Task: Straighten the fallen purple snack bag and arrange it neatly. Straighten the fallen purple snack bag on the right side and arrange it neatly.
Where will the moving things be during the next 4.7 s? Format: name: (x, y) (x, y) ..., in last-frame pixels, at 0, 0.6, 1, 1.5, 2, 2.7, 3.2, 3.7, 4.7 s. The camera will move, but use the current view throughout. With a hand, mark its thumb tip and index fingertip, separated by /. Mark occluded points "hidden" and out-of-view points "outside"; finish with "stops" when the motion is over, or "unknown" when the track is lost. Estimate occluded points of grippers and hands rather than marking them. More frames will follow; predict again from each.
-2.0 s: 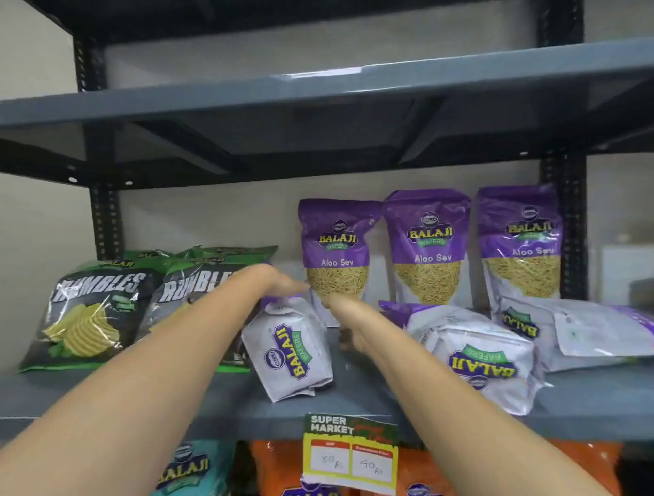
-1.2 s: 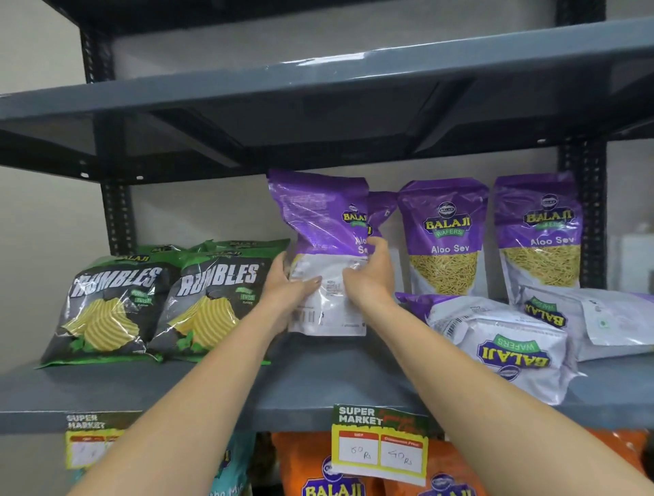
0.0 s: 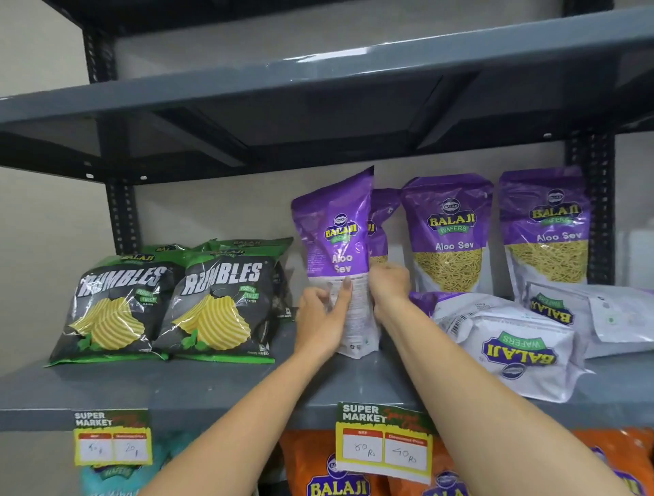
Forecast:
purple Aloo Sev snack bag: (338, 263) (344, 265) (337, 264) (333, 268) (331, 271) (320, 278) stops
purple Aloo Sev snack bag: (508, 340) (508, 340) (508, 340) (508, 340) (508, 340) (502, 341) (477, 308) (459, 256) (456, 253)
left hand: (348, 279)/(333, 299) (326, 299)/(332, 282) (338, 299)/(324, 282) (333, 306)/(314, 281) (327, 320)/(304, 287) (454, 281)/(434, 309) (475, 295)/(436, 287) (454, 297)/(392, 233) (501, 310)/(447, 289)
right hand: (373, 268)/(362, 270) (378, 248)/(357, 260) (363, 256)/(352, 278) (367, 267)/(360, 288) (368, 273)/(362, 292) (524, 303)/(547, 340) (501, 291)/(511, 307) (480, 296)/(501, 276) (510, 268)/(499, 269)

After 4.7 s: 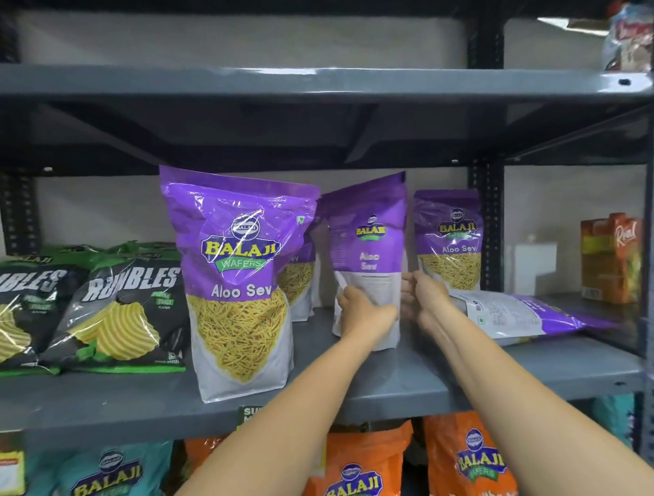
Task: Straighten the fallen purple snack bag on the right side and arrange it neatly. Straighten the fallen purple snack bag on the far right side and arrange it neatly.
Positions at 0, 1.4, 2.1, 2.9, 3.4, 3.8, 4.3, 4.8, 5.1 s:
purple Aloo Sev snack bag: (368, 262) (374, 267) (380, 276) stops
purple Aloo Sev snack bag: (513, 316) (513, 316) (513, 316) (515, 319) (509, 318) (521, 284) (489, 256) stops
left hand: (398, 314)/(359, 295) (371, 299)/(352, 278) (374, 314)/(354, 288) (479, 273)/(463, 268) (497, 292)/(467, 289) (495, 271)/(466, 275) (490, 297)/(457, 275) (513, 297)/(491, 283) (515, 280)/(470, 285)
right hand: (413, 276)/(403, 277) (378, 275)/(378, 278) (391, 283)/(397, 285) (507, 315)/(507, 311) (523, 308)/(521, 301) (537, 295)/(546, 266) (513, 308)/(529, 256) (549, 258)/(503, 278) (513, 276)/(511, 287)

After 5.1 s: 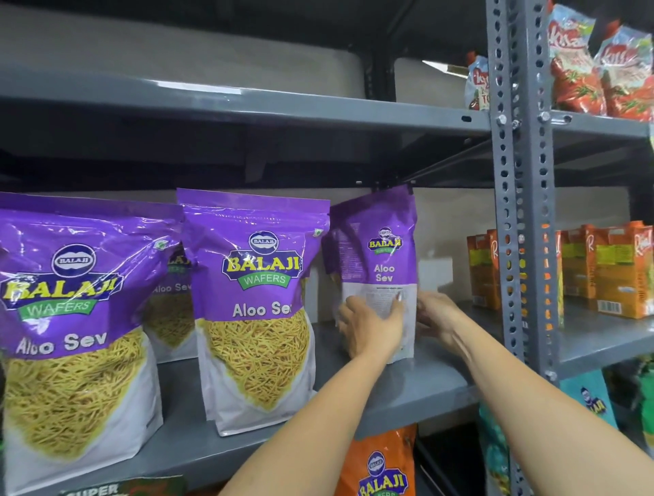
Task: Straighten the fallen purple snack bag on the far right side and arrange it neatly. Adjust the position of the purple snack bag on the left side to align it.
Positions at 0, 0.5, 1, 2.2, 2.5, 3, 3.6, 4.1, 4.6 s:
purple Aloo Sev snack bag: (80, 335) (80, 335) (80, 335) (80, 335) (80, 335) (80, 335) (80, 335) (92, 325) (87, 326)
purple Aloo Sev snack bag: (255, 307) (255, 307) (255, 307) (255, 307) (255, 307) (255, 302) (239, 307) stops
purple Aloo Sev snack bag: (377, 274) (376, 277) (373, 275) (396, 280) stops
left hand: (400, 297)/(365, 304) (372, 277)/(358, 299) (337, 296)/(336, 293) (387, 326)/(340, 305) (278, 364)/(189, 325) (284, 386)/(199, 317) (128, 423)/(54, 366) (110, 424)/(24, 342) (106, 424)/(37, 336)
right hand: (404, 293)/(402, 303) (404, 272)/(385, 287) (391, 283)/(391, 296) (412, 305)/(432, 292) (326, 281)/(322, 291) (290, 244)/(298, 245) (238, 280)/(242, 255) (106, 250)/(142, 255) (120, 240)/(123, 245)

